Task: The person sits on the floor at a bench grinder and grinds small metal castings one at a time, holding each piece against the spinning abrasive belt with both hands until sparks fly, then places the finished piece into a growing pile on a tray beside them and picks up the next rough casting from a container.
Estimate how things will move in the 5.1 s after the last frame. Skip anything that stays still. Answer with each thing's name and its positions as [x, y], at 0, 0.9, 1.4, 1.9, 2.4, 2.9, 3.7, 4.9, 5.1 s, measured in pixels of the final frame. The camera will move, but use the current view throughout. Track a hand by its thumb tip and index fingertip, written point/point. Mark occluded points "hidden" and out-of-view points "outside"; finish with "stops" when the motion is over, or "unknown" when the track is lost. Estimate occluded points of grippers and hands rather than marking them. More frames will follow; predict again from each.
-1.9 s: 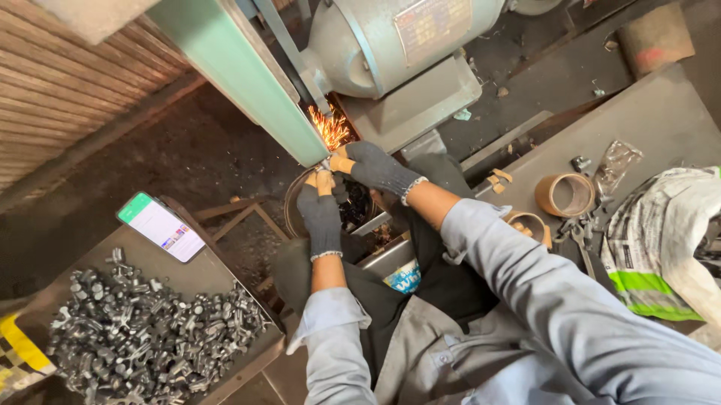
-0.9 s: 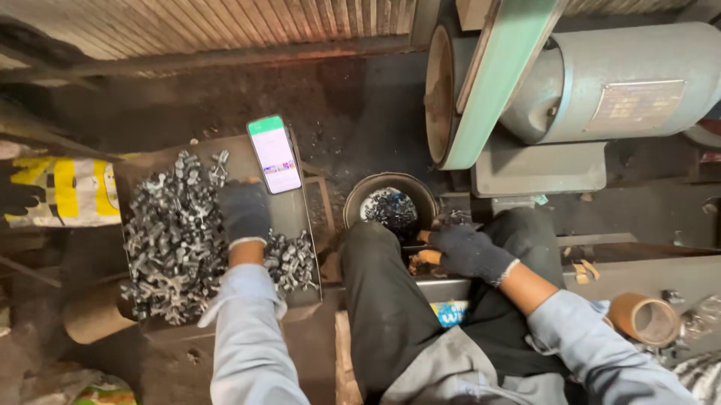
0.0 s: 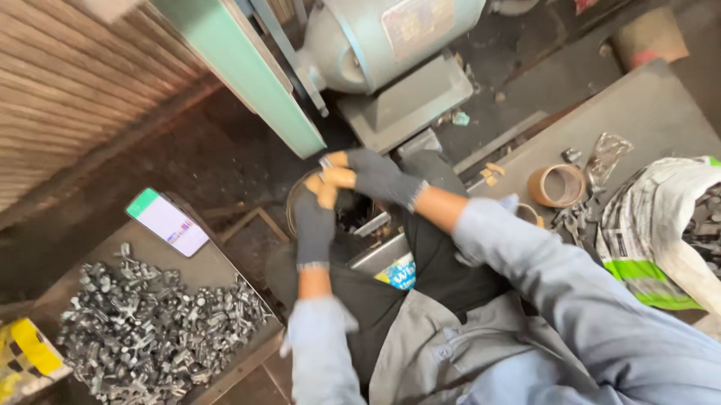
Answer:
small metal casting: [324, 165] [317, 169] [326, 183] [321, 163] [335, 177] [328, 156] [341, 175] hidden hidden
left hand: [333, 185]/[335, 178] [323, 177]/[318, 167] [324, 190]/[319, 181] [327, 170]/[329, 165] [341, 185]/[328, 173] [327, 163]/[333, 159] [339, 187]/[335, 174] [166, 262]/[155, 257] [172, 266]/[162, 262]
right hand: [335, 181]/[331, 187] [328, 170]/[329, 167] [338, 187]/[330, 170] [329, 165]/[329, 161] [344, 177]/[337, 160] [335, 155]/[335, 154] [354, 180]/[347, 183] [354, 236]/[347, 213] [349, 252]/[345, 234]

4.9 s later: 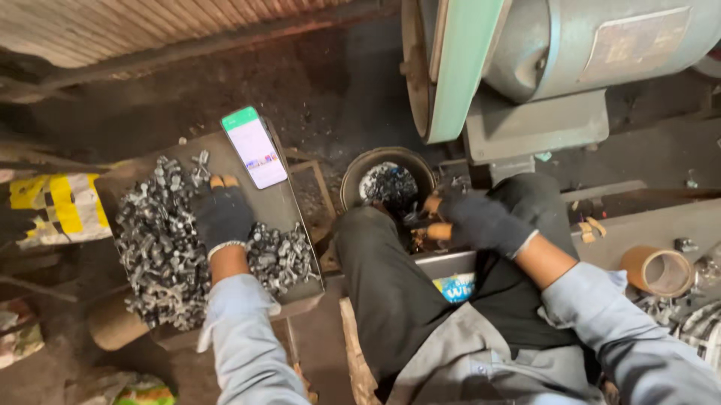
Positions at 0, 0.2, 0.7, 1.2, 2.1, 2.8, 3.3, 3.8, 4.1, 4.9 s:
small metal casting: hidden hidden [439, 224] [420, 149] [419, 150] [473, 200] [432, 220] [459, 196] [460, 189] [438, 147]
left hand: [236, 185]/[228, 176] [239, 190]/[231, 183] [442, 236]/[433, 220] [422, 159]/[424, 148] [423, 161]/[426, 155] [259, 160]/[255, 154] [380, 208]/[374, 198] [455, 208]/[455, 196] [456, 201]/[454, 186] [434, 155]/[438, 151]
right hand: [432, 237]/[431, 211] [418, 249]/[418, 230] [448, 224]/[434, 215] [427, 157]/[427, 153] [433, 155]/[433, 157] [483, 206]/[474, 199] [443, 225]/[437, 215] [464, 208]/[464, 184] [467, 202]/[456, 192] [451, 149]/[449, 154]

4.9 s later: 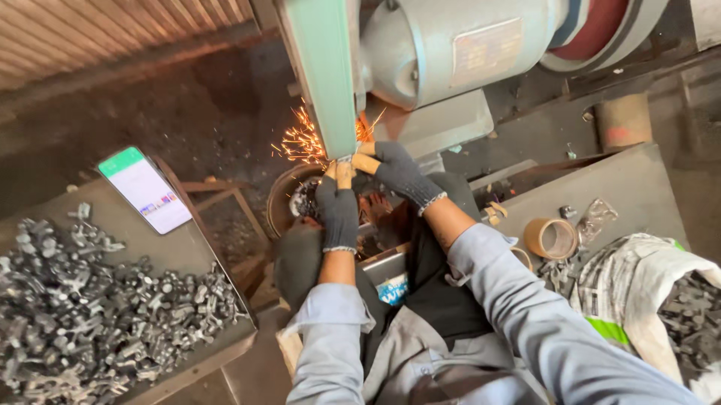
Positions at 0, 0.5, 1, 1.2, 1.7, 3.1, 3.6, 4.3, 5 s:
small metal casting: [346, 159] [363, 185] [342, 166] [335, 165] [350, 150] hidden hidden hidden hidden
small metal casting: hidden hidden hidden hidden hidden [367, 230] [367, 222] [333, 161] [345, 174]
left hand: [343, 167]/[348, 162] [369, 192]/[353, 171] [342, 176]/[347, 175] [333, 172]/[336, 168] [357, 156]/[359, 150] [378, 243]/[369, 224] [386, 241]/[373, 231] [334, 177]/[330, 175] [339, 186]/[335, 175]
right hand: [357, 159]/[357, 164] [375, 182]/[370, 185] [351, 168]/[346, 168] [343, 162]/[344, 172] [369, 149]/[365, 148] [382, 223]/[369, 217] [379, 225]/[362, 223] [338, 171]/[336, 169] [361, 184]/[352, 164]

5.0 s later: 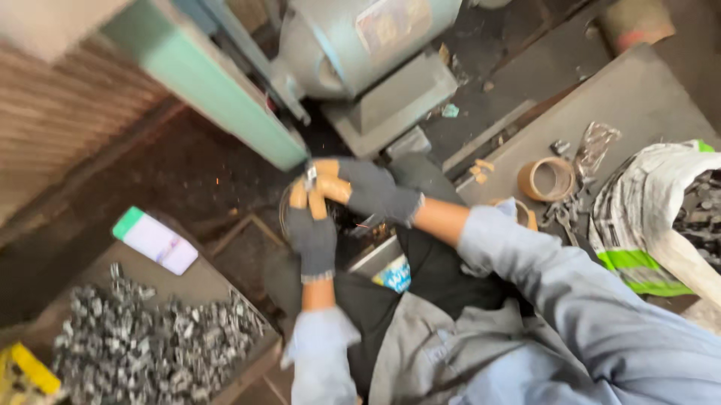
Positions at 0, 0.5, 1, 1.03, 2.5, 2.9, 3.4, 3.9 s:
small metal casting: [311, 175] [305, 176] [314, 155] [314, 156] [333, 189] [310, 166] [319, 152] hidden
left hand: [313, 188]/[309, 179] [313, 187]/[312, 177] [318, 163]/[318, 157] [319, 164]/[319, 158] [333, 196]/[318, 184] [310, 176]/[318, 176] [321, 156]/[324, 152] [208, 255]/[182, 257]
right hand: [321, 181]/[311, 166] [313, 178]/[310, 170] [319, 155]/[320, 148] [319, 156]/[320, 149] [344, 180]/[351, 194] [315, 163]/[317, 171] [326, 147]/[328, 155] [342, 255]/[342, 243]

